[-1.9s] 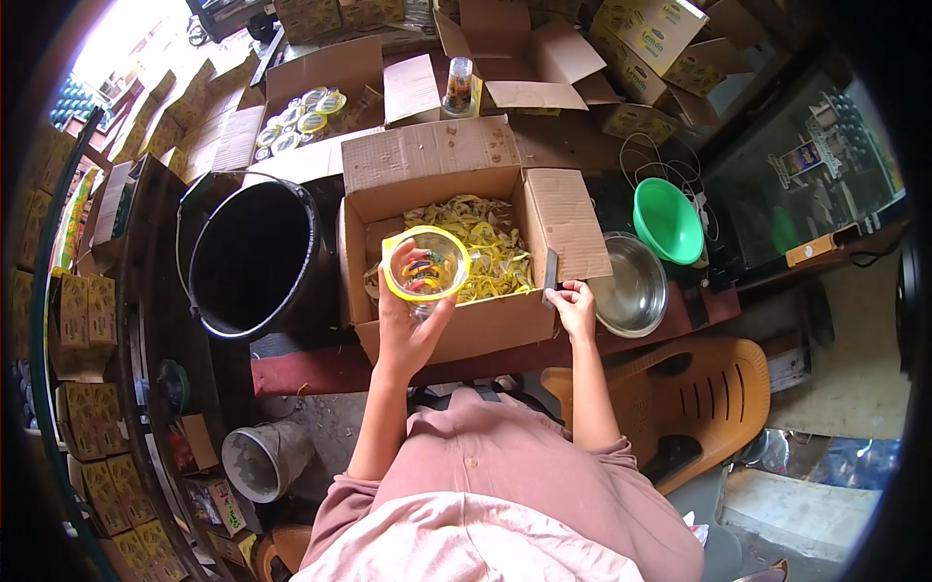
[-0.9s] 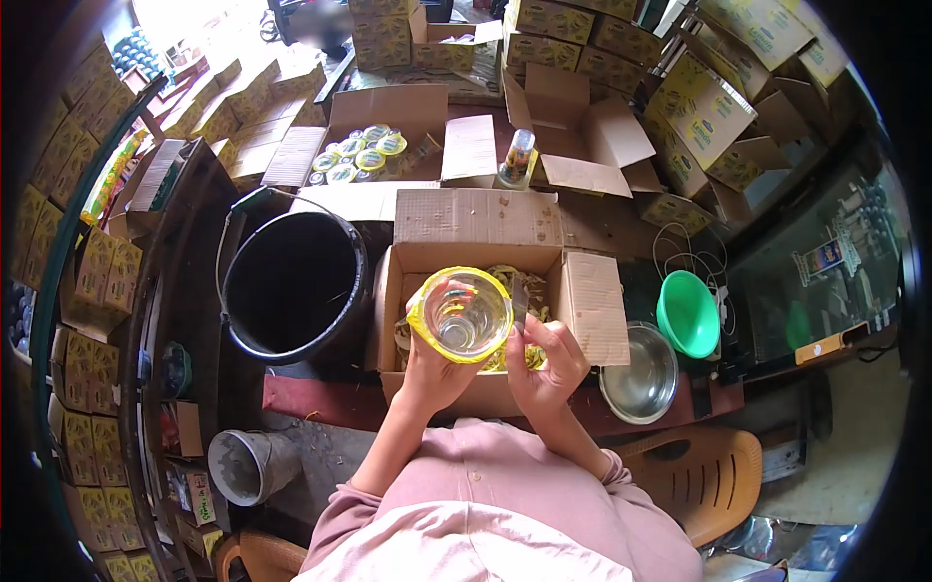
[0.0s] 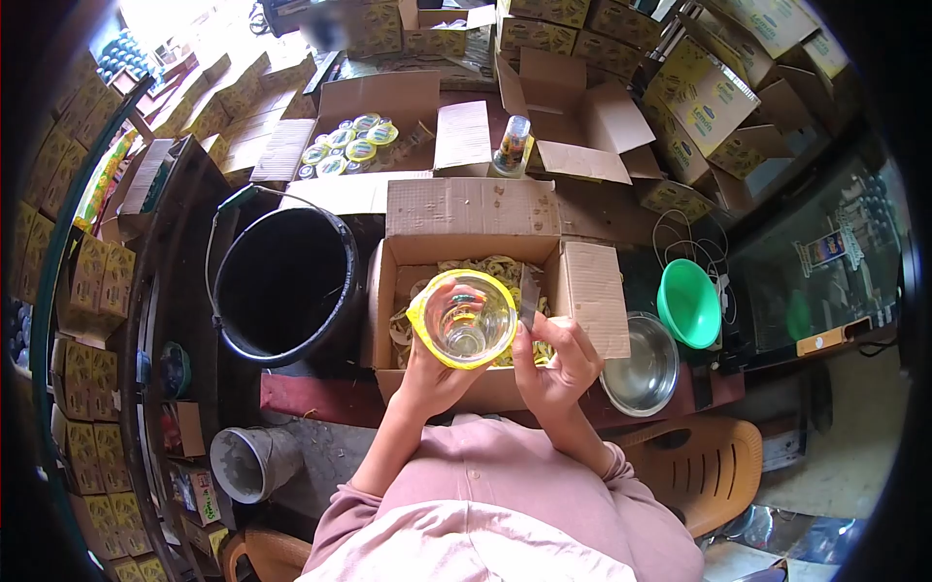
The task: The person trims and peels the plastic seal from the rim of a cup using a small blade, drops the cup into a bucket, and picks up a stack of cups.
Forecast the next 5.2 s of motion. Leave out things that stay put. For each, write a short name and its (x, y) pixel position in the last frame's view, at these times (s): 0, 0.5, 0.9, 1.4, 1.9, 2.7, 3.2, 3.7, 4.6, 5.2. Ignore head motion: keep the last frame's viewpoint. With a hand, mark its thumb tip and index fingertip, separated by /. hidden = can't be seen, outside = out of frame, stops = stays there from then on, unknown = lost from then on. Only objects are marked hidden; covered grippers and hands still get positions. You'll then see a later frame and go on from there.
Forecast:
clear plastic cup with yellow rim: (466, 320) (474, 327) (478, 335) (479, 333) (482, 329) (483, 294) (482, 298) (488, 307) (492, 321) (493, 326)
small metal blade: (529, 295) (527, 285) (526, 288) (523, 286) (520, 283) (536, 271) (528, 277) (530, 268) (526, 276) (523, 280)
left hand: (493, 358)/(448, 284) (500, 368)/(463, 291) (494, 378)/(473, 299) (509, 378)/(472, 298) (505, 370)/(480, 305) (490, 335)/(478, 268) (501, 338)/(481, 272) (500, 345)/(486, 280) (494, 359)/(494, 292) (489, 362)/(502, 302)
right hand: (520, 328)/(529, 310) (520, 324)/(525, 300) (525, 323)/(529, 304) (523, 324)/(527, 305) (522, 316)/(526, 296) (531, 304)/(536, 288) (524, 310)/(530, 289) (530, 304)/(532, 287) (534, 306)/(535, 290) (532, 311)/(529, 293)

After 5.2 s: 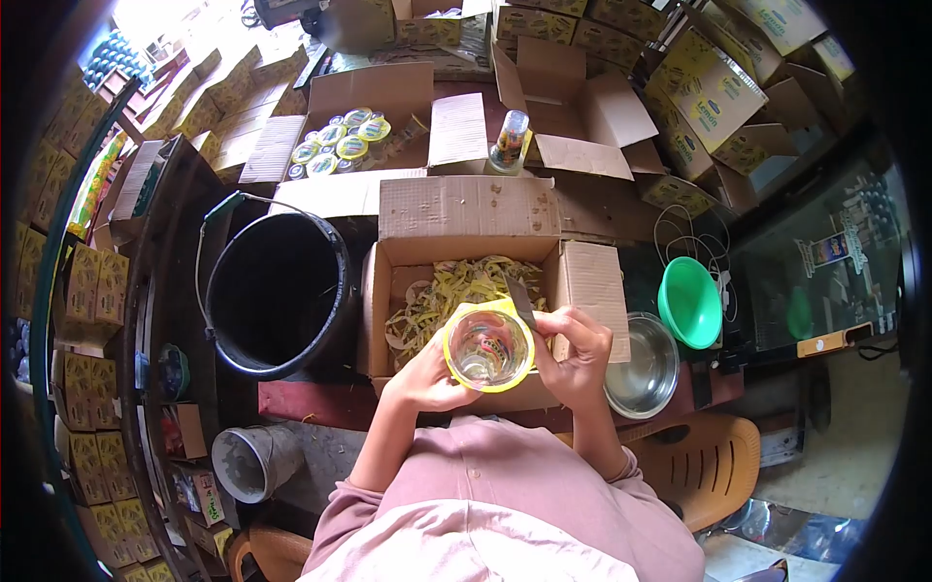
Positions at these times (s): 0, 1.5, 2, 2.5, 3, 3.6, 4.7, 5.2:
clear plastic cup with yellow rim: (489, 348) (476, 325) (483, 328) (477, 323) (480, 329) (487, 340) (480, 317) (485, 329)
left hand: (486, 385)/(499, 322) (494, 364)/(485, 295) (497, 367)/(489, 297) (490, 360)/(480, 293) (492, 368)/(486, 296) (493, 381)/(497, 315) (504, 356)/(486, 286) (505, 366)/(492, 297)

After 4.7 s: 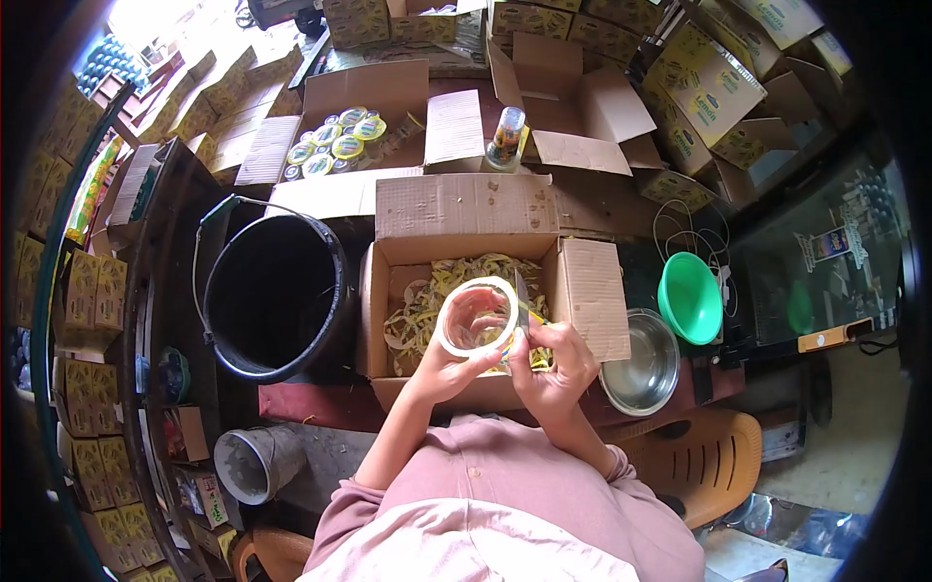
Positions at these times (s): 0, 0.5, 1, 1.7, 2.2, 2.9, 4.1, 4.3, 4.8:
clear plastic cup with yellow rim: (478, 319) (483, 330) (482, 334) (484, 344) (482, 332) (482, 326) (485, 346) stops
left hand: (502, 358)/(483, 287) (503, 367)/(490, 298) (499, 372)/(493, 305) (494, 385)/(502, 317) (506, 371)/(485, 296) (499, 368)/(488, 295) (489, 387)/(500, 319) (502, 386)/(502, 314) (500, 391)/(501, 316)

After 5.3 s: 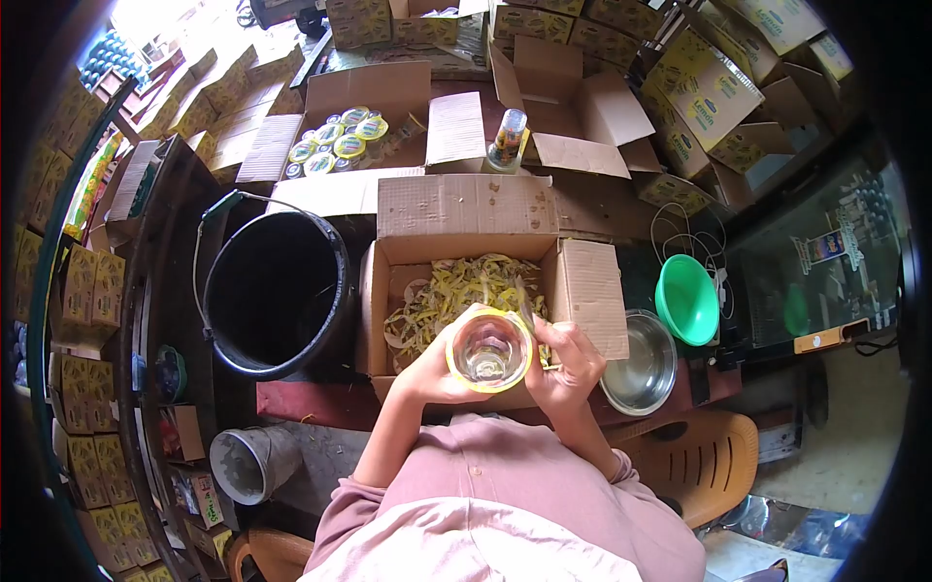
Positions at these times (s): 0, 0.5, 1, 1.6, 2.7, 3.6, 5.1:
clear plastic cup with yellow rim: (489, 352) (486, 351) (488, 352) (494, 352) (473, 340) (473, 344) (430, 301)
small metal blade: (524, 306) (526, 319) (528, 317) (530, 308) (576, 344) hidden (576, 346)
left hand: (500, 399)/(508, 322) (507, 392)/(503, 317) (504, 394)/(505, 322) (506, 394)/(512, 331) (483, 385)/(484, 303) (481, 375)/(465, 306) (458, 325)/(429, 277)
right hand: (529, 335)/(531, 319) (528, 347)/(530, 334) (531, 347)/(535, 335) (532, 337)/(535, 322) (571, 359)/(592, 336) (501, 323)/(515, 322) (523, 322)/(512, 286)

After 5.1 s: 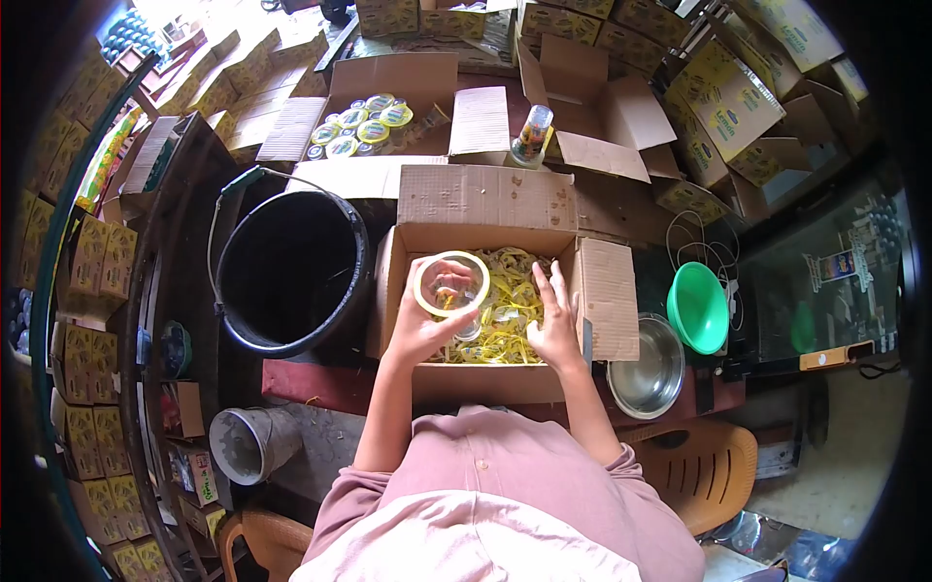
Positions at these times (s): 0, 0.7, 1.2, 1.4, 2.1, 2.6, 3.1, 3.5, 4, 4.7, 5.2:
clear plastic cup with yellow rim: (451, 287) (292, 274) (291, 272) (309, 275) (423, 143) (531, 127) (539, 134) (541, 140) (633, 141) (605, 256) (612, 269)
stack of yellow-rimmed plastic cups: (530, 144) (530, 144) (530, 144) (530, 144) (530, 144) (530, 144) (521, 151) (521, 159) (574, 131) (514, 266) (513, 279)
left hand: (478, 312)/(452, 262) (267, 284)/(275, 264) (278, 288)/(322, 269) (277, 327)/(294, 297) (270, 307)/(243, 302) (274, 307)/(255, 295) (282, 295)/(260, 287) (274, 307)/(260, 296) (276, 304)/(259, 292) (432, 298)/(435, 288) (436, 308)/(430, 304)
right hand: (539, 316)/(531, 278) (448, 344)/(452, 306) (289, 301)/(289, 255) (311, 280)/(326, 235) (445, 148)/(470, 127) (525, 118)/(546, 102) (511, 147)/(535, 136) (512, 152)/(536, 141) (596, 130)/(603, 132) (581, 255)/(554, 243) (586, 264)/(560, 253)

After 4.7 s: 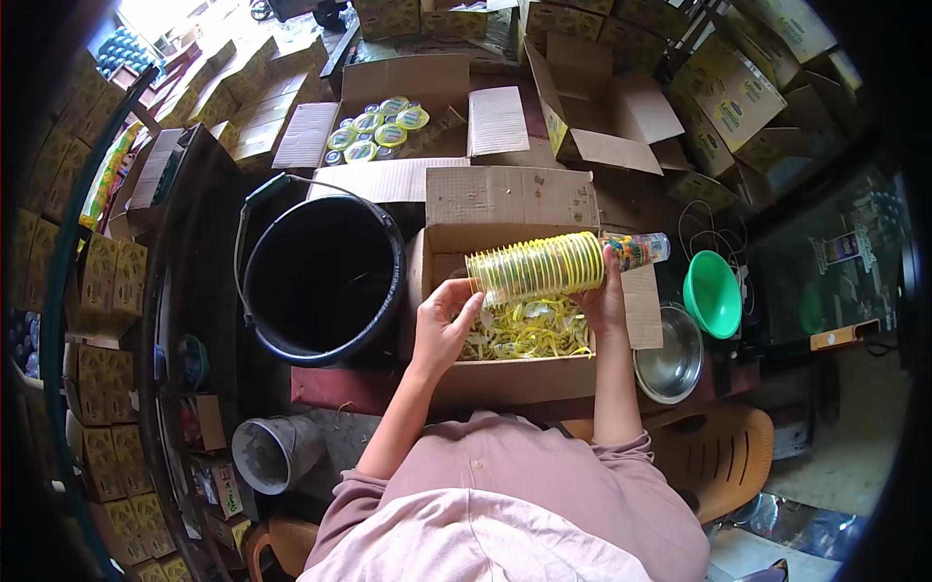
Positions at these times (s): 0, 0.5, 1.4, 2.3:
clear plastic cup with yellow rim: (633, 250) (642, 262) (642, 263) (638, 283)
stack of yellow-rimmed plastic cups: (553, 263) (555, 278) (552, 273) (548, 292)
left hand: (478, 297)/(479, 288) (484, 307)/(477, 303) (488, 300)/(471, 293) (499, 317)/(466, 301)
right hand: (613, 250)/(585, 240) (619, 259)/(592, 249) (609, 260)/(590, 247) (602, 279)/(585, 266)

